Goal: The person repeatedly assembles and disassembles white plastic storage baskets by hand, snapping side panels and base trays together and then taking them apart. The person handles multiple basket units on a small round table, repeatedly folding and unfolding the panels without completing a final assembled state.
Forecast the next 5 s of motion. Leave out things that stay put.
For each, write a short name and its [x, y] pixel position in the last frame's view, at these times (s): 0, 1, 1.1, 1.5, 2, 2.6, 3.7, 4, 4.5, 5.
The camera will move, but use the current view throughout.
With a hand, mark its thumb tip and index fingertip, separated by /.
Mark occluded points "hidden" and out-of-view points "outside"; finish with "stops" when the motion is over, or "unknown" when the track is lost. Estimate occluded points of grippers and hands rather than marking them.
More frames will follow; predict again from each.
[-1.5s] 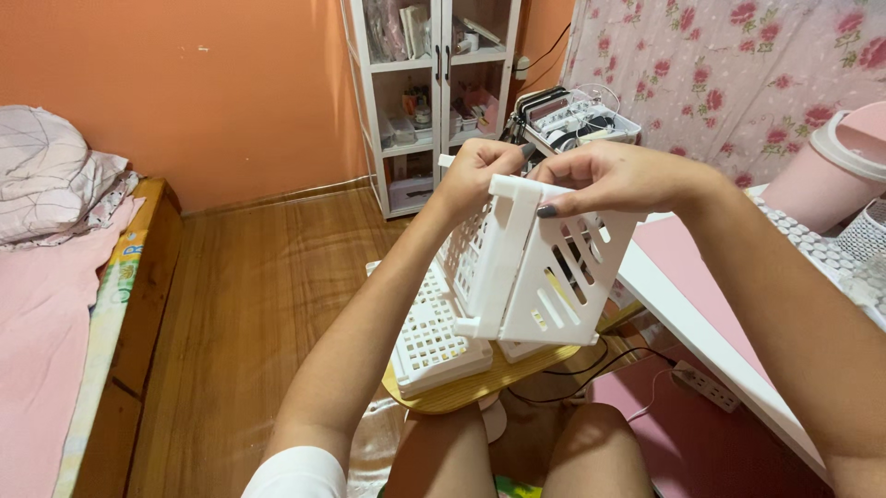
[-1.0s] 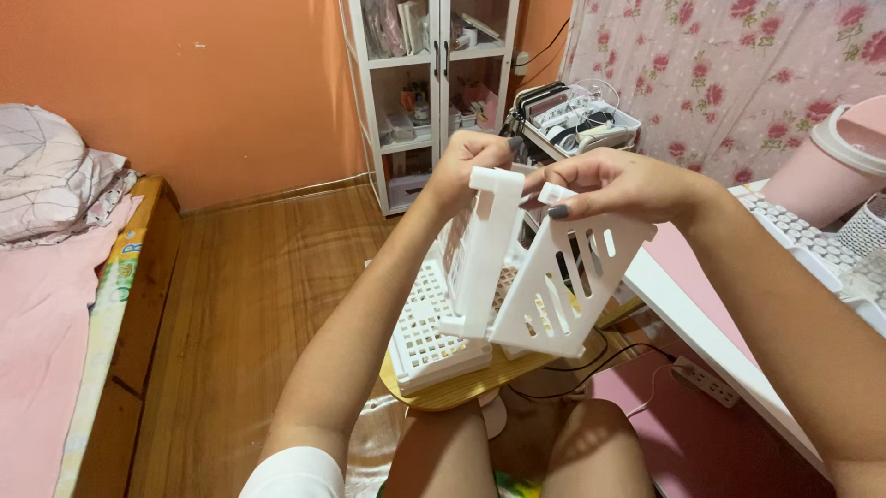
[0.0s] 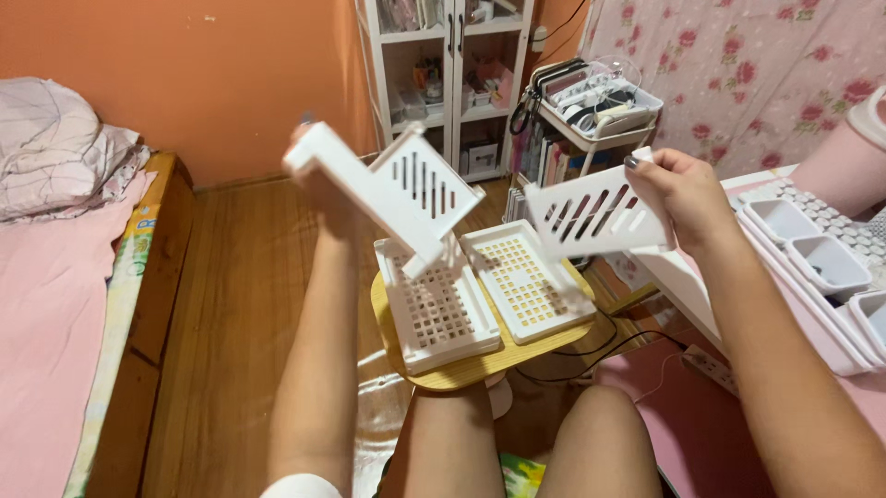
white perforated base tray: [371, 198] [314, 265] [314, 266] [320, 266] [339, 263] [422, 256] [518, 268] [511, 287] [505, 268] [495, 218]
white slotted side panel: [598, 212] [508, 260] [506, 260] [505, 265] [500, 267] [530, 271] stops
white slotted side panel: [426, 184] [378, 209] [379, 208] [381, 215] [400, 213] [423, 204] [516, 154] [500, 162] [500, 146] [531, 116]
left hand: [300, 141]/[330, 151] [224, 230]/[248, 238] [222, 231]/[248, 241] [232, 234]/[256, 244] [258, 226]/[282, 239] [341, 204]/[372, 228] [453, 220]/[419, 201] [461, 230]/[434, 206] [456, 207]/[434, 168] [476, 151]/[466, 98]
right hand: [635, 161]/[633, 169] [535, 305]/[521, 289] [533, 308]/[519, 292] [531, 310]/[519, 303] [540, 290]/[523, 286] [519, 255]/[489, 259] [569, 293]/[571, 243] [563, 299]/[563, 245] [558, 251]/[552, 217] [572, 164]/[562, 144]

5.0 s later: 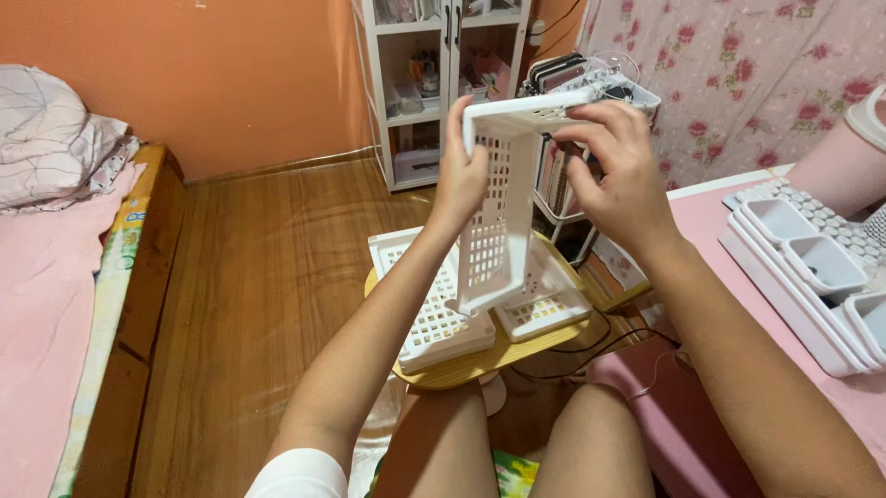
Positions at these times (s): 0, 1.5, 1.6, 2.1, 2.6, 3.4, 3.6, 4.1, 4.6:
white perforated base tray: [494, 214] [504, 237] [503, 239] [478, 188] [479, 182] [431, 252] [426, 257] [409, 263] [392, 265]
white slotted side panel: [533, 111] [585, 92] [587, 92] [633, 110] [642, 136] [609, 203] [574, 219] [542, 238] [506, 247]
left hand: [476, 145]/[466, 91] [531, 150]/[552, 74] [530, 150]/[553, 70] [460, 121]/[454, 30] [441, 116]/[420, 33] [371, 207]/[336, 166] [363, 213]/[325, 173] [350, 219]/[314, 183] [331, 226]/[293, 188]
right hand: [574, 161]/[564, 140] [587, 134]/[556, 99] [590, 131]/[559, 97] [634, 117]/[611, 54] [659, 106]/[636, 75] [643, 228]/[654, 203] [619, 244]/[619, 224] [597, 267]/[593, 251] [548, 269]/[541, 258]

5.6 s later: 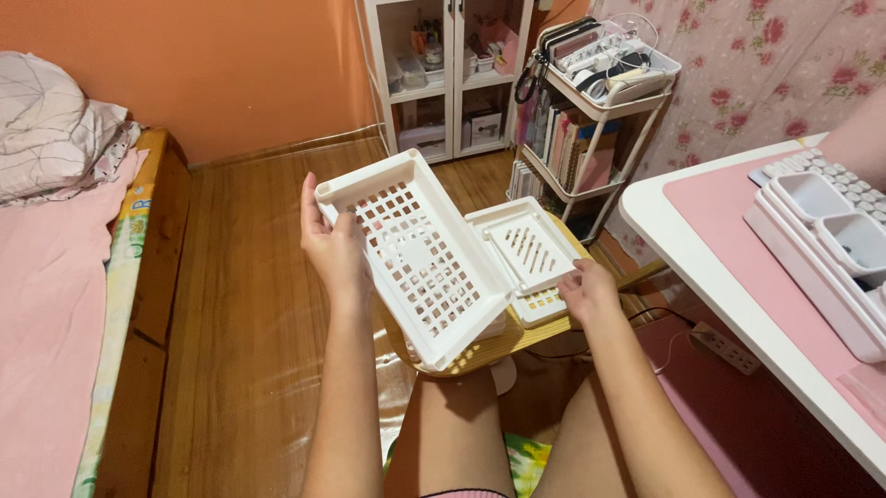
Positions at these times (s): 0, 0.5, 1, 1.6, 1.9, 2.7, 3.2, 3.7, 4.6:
white perforated base tray: [417, 256] [413, 253] [412, 256] [460, 262] [476, 259] [517, 185] [504, 209] [548, 250] [560, 247]
small white plastic foot peg: hidden hidden hidden hidden hidden hidden hidden [539, 152] [557, 194]
left hand: [352, 213]/[311, 173] [346, 210]/[306, 174] [344, 214]/[305, 176] [390, 224]/[355, 180] [405, 222]/[391, 184] [502, 175]/[480, 156] [505, 192]/[500, 188] [538, 223]/[540, 209] [554, 231]/[551, 192]
right hand: [578, 261]/[571, 263] [568, 266]/[559, 270] [554, 263]/[548, 265] [588, 237]/[578, 212] [555, 273]/[541, 251] [552, 260]/[563, 222] [533, 281]/[541, 243] [548, 172]/[556, 166] [547, 204]/[565, 205]

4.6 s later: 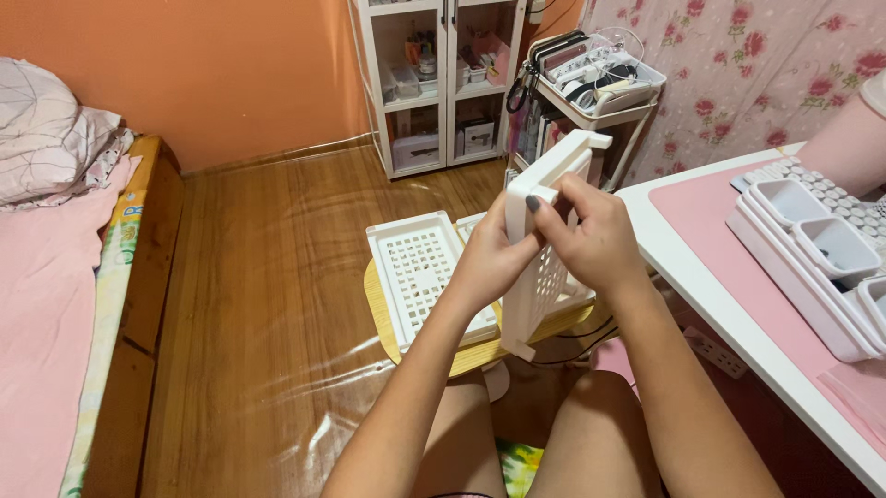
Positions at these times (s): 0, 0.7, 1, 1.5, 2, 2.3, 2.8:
white perforated base tray: [548, 246] [556, 242] [557, 239] [562, 241] [507, 222] [428, 207] [361, 229]
small white plastic foot peg: [544, 195] [552, 210] [552, 209] [572, 195] [566, 201] [593, 217] [548, 267]
left hand: [542, 231]/[539, 194] [549, 245]/[545, 201] [554, 244]/[549, 205] [545, 225]/[533, 194] [470, 210]/[460, 193] [388, 206]/[380, 193] [306, 237]/[296, 223]
right hand: [535, 205]/[552, 206] [536, 213]/[550, 207] [537, 216]/[547, 209] [559, 204]/[564, 203] [554, 214]/[558, 189] [583, 226]/[584, 212] [545, 270]/[540, 259]

